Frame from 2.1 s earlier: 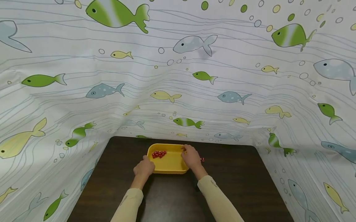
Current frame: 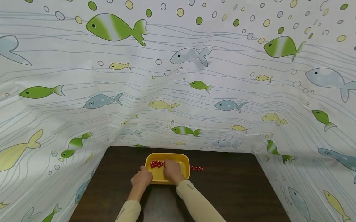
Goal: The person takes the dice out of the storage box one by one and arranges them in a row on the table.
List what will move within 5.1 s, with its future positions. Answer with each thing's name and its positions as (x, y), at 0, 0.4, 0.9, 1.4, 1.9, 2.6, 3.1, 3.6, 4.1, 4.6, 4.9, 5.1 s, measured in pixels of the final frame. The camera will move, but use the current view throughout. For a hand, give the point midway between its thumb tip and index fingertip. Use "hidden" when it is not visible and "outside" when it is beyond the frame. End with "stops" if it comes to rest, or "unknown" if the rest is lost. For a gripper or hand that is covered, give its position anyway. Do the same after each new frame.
red die with white dots: hidden hidden (169, 161) (180, 157) (191, 157) (206, 163) (208, 166) (208, 168) stops
right hand: (161, 170) (161, 169) (164, 164) (173, 160) (185, 159) (201, 165) (204, 168) (204, 170) (203, 170) (203, 170) (204, 168) (200, 163)

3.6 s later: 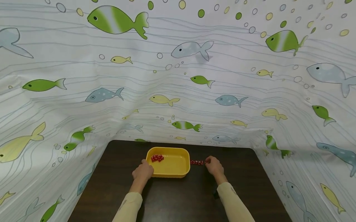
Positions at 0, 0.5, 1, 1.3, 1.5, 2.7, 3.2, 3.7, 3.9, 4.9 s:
right hand: (204, 164) (203, 165) (203, 164) (204, 162) (200, 158) (162, 160) (161, 160) (161, 162) (161, 162) (160, 165)

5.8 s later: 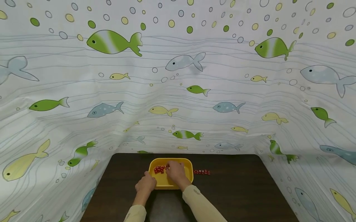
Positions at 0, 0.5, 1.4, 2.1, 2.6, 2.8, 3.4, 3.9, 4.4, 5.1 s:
red die with white dots: (167, 166) (171, 166) (188, 160) (200, 163) (212, 167) (215, 169) (213, 171) stops
right hand: (162, 170) (167, 168) (183, 162) (197, 164) (209, 169) (211, 171) (210, 174) (209, 172) (208, 168) (177, 158)

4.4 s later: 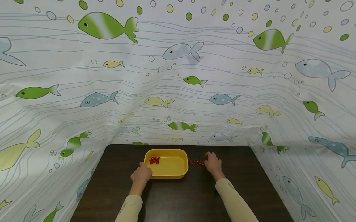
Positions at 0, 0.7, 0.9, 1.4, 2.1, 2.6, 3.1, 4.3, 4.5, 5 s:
right hand: (202, 159) (173, 149) (163, 153) (150, 165) (149, 167) (147, 167) (147, 167) (150, 169) (150, 168) (154, 165)

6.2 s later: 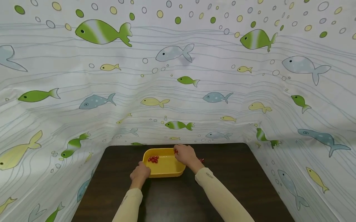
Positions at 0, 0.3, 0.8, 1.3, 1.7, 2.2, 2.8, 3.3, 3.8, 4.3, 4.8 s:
red die with white dots: (176, 151) (184, 152) (193, 153) (204, 155) (207, 156) (206, 158) (205, 158) stops
right hand: (172, 154) (179, 154) (189, 156) (200, 157) (204, 157) (204, 159) (202, 160) (203, 160) (198, 155) (182, 151) (169, 155)

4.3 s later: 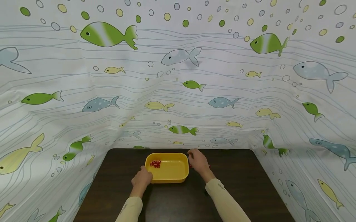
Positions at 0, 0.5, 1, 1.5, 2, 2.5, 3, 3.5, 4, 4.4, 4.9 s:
red die with white dots: hidden hidden hidden hidden (157, 164) (157, 164) (157, 164) (158, 163) (162, 161) (169, 158) (178, 156)
right hand: (186, 156) (172, 160) (159, 166) (155, 168) (153, 168) (153, 168) (154, 170) (153, 167) (157, 166) (163, 162) (173, 160)

